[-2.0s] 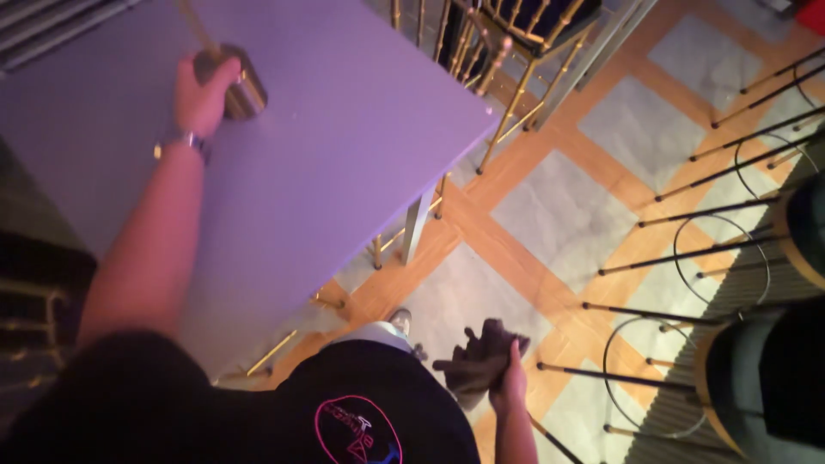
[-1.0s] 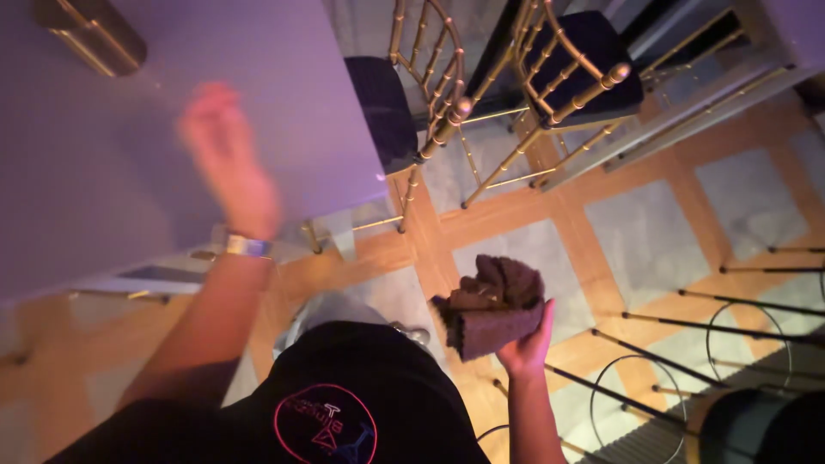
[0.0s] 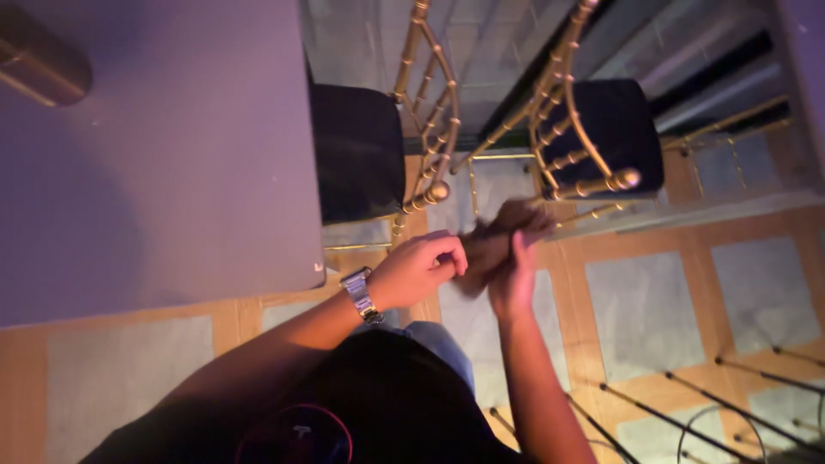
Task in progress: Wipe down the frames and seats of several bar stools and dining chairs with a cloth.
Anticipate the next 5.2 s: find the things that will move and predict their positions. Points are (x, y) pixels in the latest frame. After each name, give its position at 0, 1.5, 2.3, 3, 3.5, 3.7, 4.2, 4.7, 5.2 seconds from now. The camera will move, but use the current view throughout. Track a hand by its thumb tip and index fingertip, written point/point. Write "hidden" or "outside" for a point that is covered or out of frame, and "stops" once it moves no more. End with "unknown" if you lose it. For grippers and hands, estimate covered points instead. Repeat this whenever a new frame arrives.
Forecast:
brown cleaning cloth: (500, 241) (456, 10) (411, 17) (404, 83) (417, 145) (446, 147) (451, 147) (428, 189) (374, 191)
left hand: (457, 267)/(455, 271) (452, 145)/(444, 119) (450, 144)/(452, 122) (443, 145)/(429, 126) (408, 184)/(407, 152) (415, 212)/(414, 188) (474, 146)/(458, 127) (421, 146)/(412, 135) (386, 211)/(375, 207)
right hand: (519, 234)/(518, 214) outside outside (400, 32)/(381, 42) (427, 174)/(422, 171) (442, 197)/(428, 161) (421, 197)/(412, 184) (403, 164)/(392, 164) (459, 119)/(429, 119)

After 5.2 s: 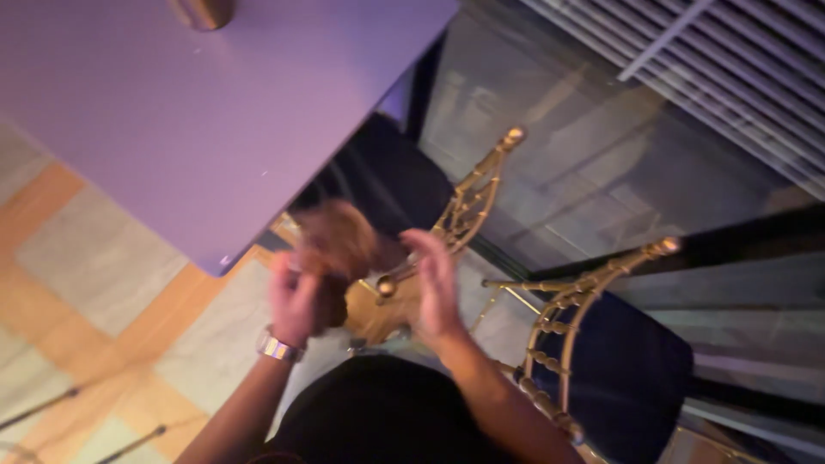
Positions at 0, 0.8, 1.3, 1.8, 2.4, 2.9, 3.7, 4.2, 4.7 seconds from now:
brown cleaning cloth: (335, 251) (393, 282) (397, 279) (385, 269) (380, 262) (399, 279) (465, 262) (459, 248) (482, 215)
left hand: (329, 275)/(325, 265) (410, 284)/(403, 268) (389, 268)/(404, 264) (394, 248)/(412, 252) (377, 256)/(394, 253) (364, 248)/(384, 249) (431, 285)/(435, 253) (420, 284)/(434, 254) (426, 282)/(437, 252)
right hand: (424, 255)/(410, 235) (423, 218)/(416, 222) (415, 214)/(412, 225) (411, 214)/(412, 229) (409, 213)/(411, 230) (437, 227)/(416, 229) (474, 254)/(457, 250) (453, 235)/(449, 237) (499, 209)/(482, 206)

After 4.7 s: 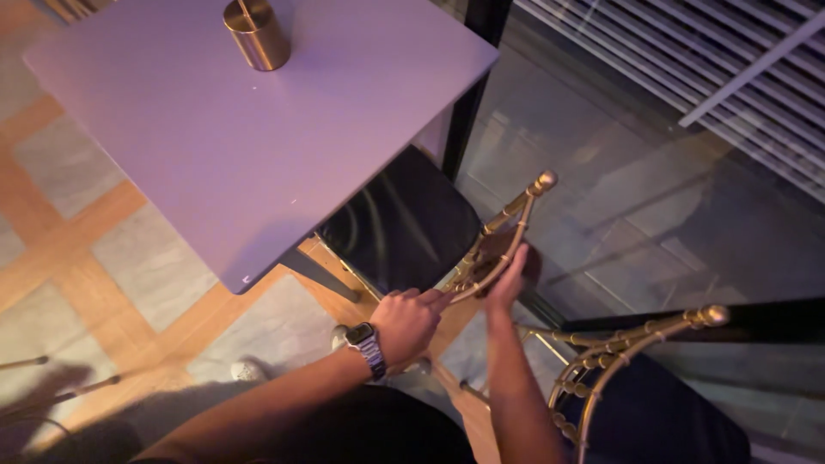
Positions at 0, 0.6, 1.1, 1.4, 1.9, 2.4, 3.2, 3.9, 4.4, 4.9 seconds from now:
brown cleaning cloth: (508, 258) (487, 273) (502, 231) (493, 237) (508, 235) (539, 191) (507, 262) (418, 459) outside outside
left hand: (435, 321)/(450, 292) (434, 321)/(450, 301) (434, 317)/(451, 302) (436, 315)/(456, 298) (431, 314)/(450, 298) (435, 320)/(451, 299) (442, 332)/(450, 302) (434, 431)/(454, 418) outside outside
right hand: (526, 254)/(509, 248) (495, 270)/(489, 278) (525, 223)/(515, 220) (512, 223)/(508, 224) (522, 241)/(515, 234) (567, 191)/(545, 184) (514, 251)/(503, 249) (489, 461)/(497, 448) outside outside

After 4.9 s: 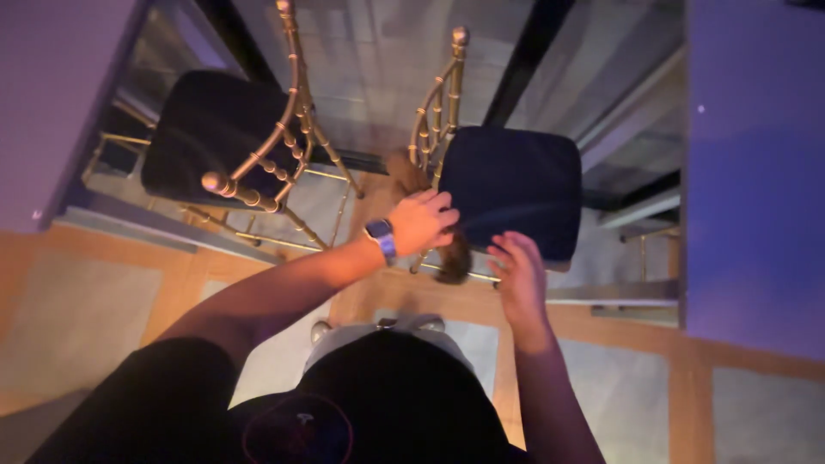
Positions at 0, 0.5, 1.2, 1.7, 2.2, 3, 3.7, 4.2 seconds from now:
brown cleaning cloth: (434, 226) (395, 164) (433, 181) (407, 164) (421, 154) (447, 95) (470, 88) (473, 72)
left hand: (445, 238)/(446, 221) (365, 114)/(372, 129) (435, 160)/(451, 138) (441, 160)/(440, 144) (427, 110)/(424, 109) (468, 98)/(457, 85) (493, 60)/(494, 47) (446, 29)/(470, 54)
right hand: (512, 240)/(511, 231) (462, 215)/(457, 211) (425, 205)/(438, 192) (405, 193)/(413, 184) (406, 185)/(421, 182) (406, 182)/(420, 182) (407, 187)/(419, 188) (421, 183)/(431, 184)

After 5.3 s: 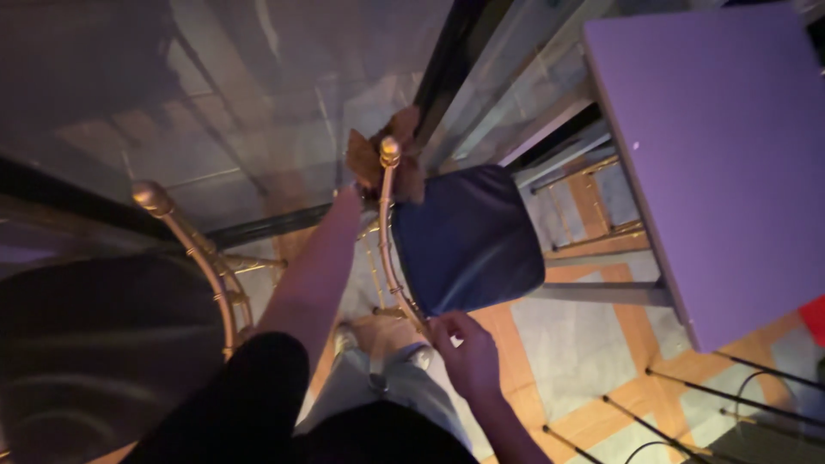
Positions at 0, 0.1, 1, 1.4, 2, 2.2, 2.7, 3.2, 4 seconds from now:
brown cleaning cloth: (384, 160) (394, 161) (354, 219) (373, 197) (358, 252) (364, 223) (367, 259) (389, 265) (370, 285)
left hand: (367, 162)/(391, 175) (379, 156)/(399, 170) (374, 235)/(373, 237) (376, 201)/(388, 194) (369, 248)/(371, 236) (367, 238)/(381, 234) (387, 279)/(388, 264) (377, 261)/(394, 255) (392, 293)/(384, 287)

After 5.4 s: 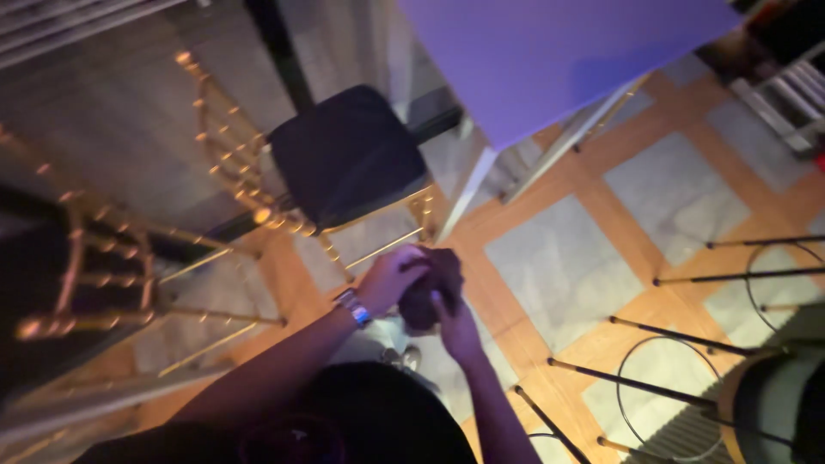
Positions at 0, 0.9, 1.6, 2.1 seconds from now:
brown cleaning cloth: (432, 286) (561, 269) (755, 216) (820, 116)
left hand: (425, 269)/(427, 259) (577, 263)/(555, 256) (740, 204)/(733, 200) (804, 137)/(804, 128)
right hand: (437, 297)/(441, 282) (609, 252)/(605, 242) (777, 230)/(796, 231) (798, 145)/(779, 148)

